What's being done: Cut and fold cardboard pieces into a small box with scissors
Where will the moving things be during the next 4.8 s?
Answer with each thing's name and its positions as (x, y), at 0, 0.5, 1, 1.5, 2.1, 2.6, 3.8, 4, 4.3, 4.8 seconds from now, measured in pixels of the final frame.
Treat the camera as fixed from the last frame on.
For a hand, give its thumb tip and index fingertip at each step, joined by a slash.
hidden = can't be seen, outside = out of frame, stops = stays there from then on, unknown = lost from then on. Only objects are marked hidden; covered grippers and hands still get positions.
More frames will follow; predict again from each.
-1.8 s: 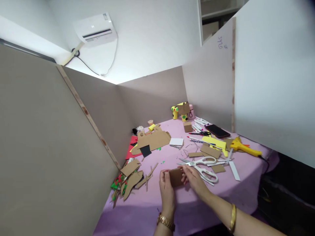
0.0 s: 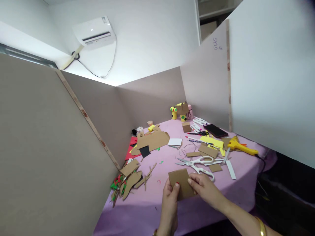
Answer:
stack of brown cardboard rectangles: (181, 184) (176, 179) (175, 177) (180, 180) (189, 193) (201, 214) (198, 216) (199, 218) (199, 217) (193, 221)
left hand: (179, 182)/(179, 174) (176, 180)/(176, 173) (174, 178)/(173, 171) (179, 179)/(179, 172) (187, 198)/(185, 196) (196, 214)/(196, 211) outside/(167, 189) outside/(178, 198) outside/(170, 194) (191, 210)/(187, 203)
right hand: (186, 179)/(191, 190) (181, 178)/(181, 180) (180, 175)/(179, 177) (181, 177)/(180, 178) (194, 190)/(198, 201) (199, 202)/(203, 206) (204, 201)/(204, 204) (204, 205)/(204, 206) (204, 202)/(201, 201) (198, 213)/(199, 218)

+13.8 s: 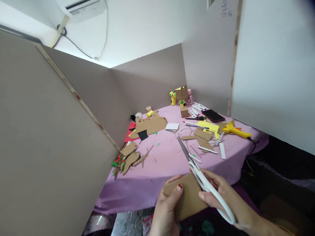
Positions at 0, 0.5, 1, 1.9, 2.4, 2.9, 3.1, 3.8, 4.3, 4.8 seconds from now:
stack of brown cardboard rectangles: (185, 197) (167, 170) (169, 157) (168, 160) (172, 161) (177, 170) (178, 170) (180, 176) (181, 173) (180, 171)
large white-handled scissors: (203, 177) (190, 147) (193, 147) stops
left hand: (182, 184)/(176, 178) (164, 164)/(161, 159) (168, 156)/(168, 152) (162, 161)/(163, 158) (165, 162)/(163, 154) (169, 172)/(160, 158) (170, 174)/(162, 161) (173, 177)/(170, 169) (170, 178)/(165, 163) (168, 183)/(173, 177)
right hand: (198, 193)/(190, 171) (193, 151)/(191, 146) (173, 157)/(172, 154) (172, 158)/(171, 156) (175, 154)/(177, 159) (184, 162)/(186, 169) (186, 168)/(184, 170) (189, 174)/(192, 177) (188, 170)/(191, 173) (188, 167)/(184, 165)

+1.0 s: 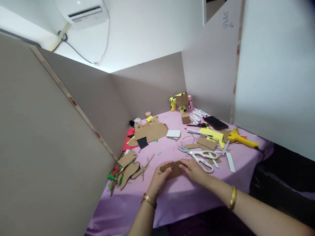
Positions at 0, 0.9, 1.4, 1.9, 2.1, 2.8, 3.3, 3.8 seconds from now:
stack of brown cardboard rectangles: (173, 169) (171, 172) (177, 175) (185, 188) (187, 188) (191, 197) (190, 191) (189, 189)
left hand: (172, 168)/(172, 162) (166, 174)/(166, 170) (170, 176)/(167, 166) (176, 189)/(163, 171) (178, 193)/(167, 175) (182, 199)/(178, 186) (179, 199)/(171, 178) (176, 204)/(181, 196)
right hand: (177, 168)/(176, 165) (176, 170)/(175, 167) (181, 166)/(182, 172) (194, 179)/(196, 187) (197, 186)/(194, 188) (202, 194)/(205, 198) (199, 188)/(202, 192) (199, 185)/(193, 181)

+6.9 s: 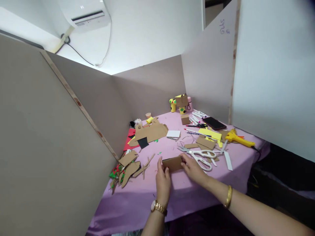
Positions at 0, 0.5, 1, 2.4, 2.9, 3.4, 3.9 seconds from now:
stack of brown cardboard rectangles: (173, 165) (173, 165) (173, 164) (173, 164) (173, 164) (172, 163) (181, 175)
left hand: (167, 168)/(164, 158) (166, 169)/(162, 156) (167, 169)/(165, 159) (165, 159)/(168, 159) (166, 160)/(168, 160) (171, 162)/(169, 161) (177, 169)/(174, 164)
right hand: (178, 163)/(176, 159) (177, 166)/(176, 160) (177, 166)/(177, 162) (175, 161)/(174, 158) (175, 162)/(174, 159) (174, 161)/(173, 158) (183, 173)/(179, 170)

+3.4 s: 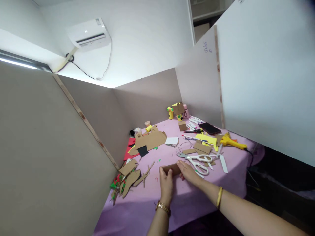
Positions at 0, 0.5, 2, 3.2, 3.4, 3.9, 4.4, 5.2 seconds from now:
stack of brown cardboard rectangles: (172, 170) (179, 180) (183, 187) (186, 196) (186, 197) (186, 195) (204, 208) (185, 196)
left hand: (170, 169)/(169, 168) (176, 175)/(173, 171) (176, 184)/(174, 182) (182, 190)/(180, 187) (183, 189)/(180, 187) (192, 195)/(191, 196) (196, 216)/(206, 203) (181, 188)/(178, 181)
right hand: (174, 168)/(173, 165) (181, 178)/(177, 176) (191, 190)/(186, 184) (195, 192)/(197, 195) (195, 194)/(198, 197) (195, 197)/(195, 200) (196, 197)/(188, 187) (194, 202)/(194, 207)

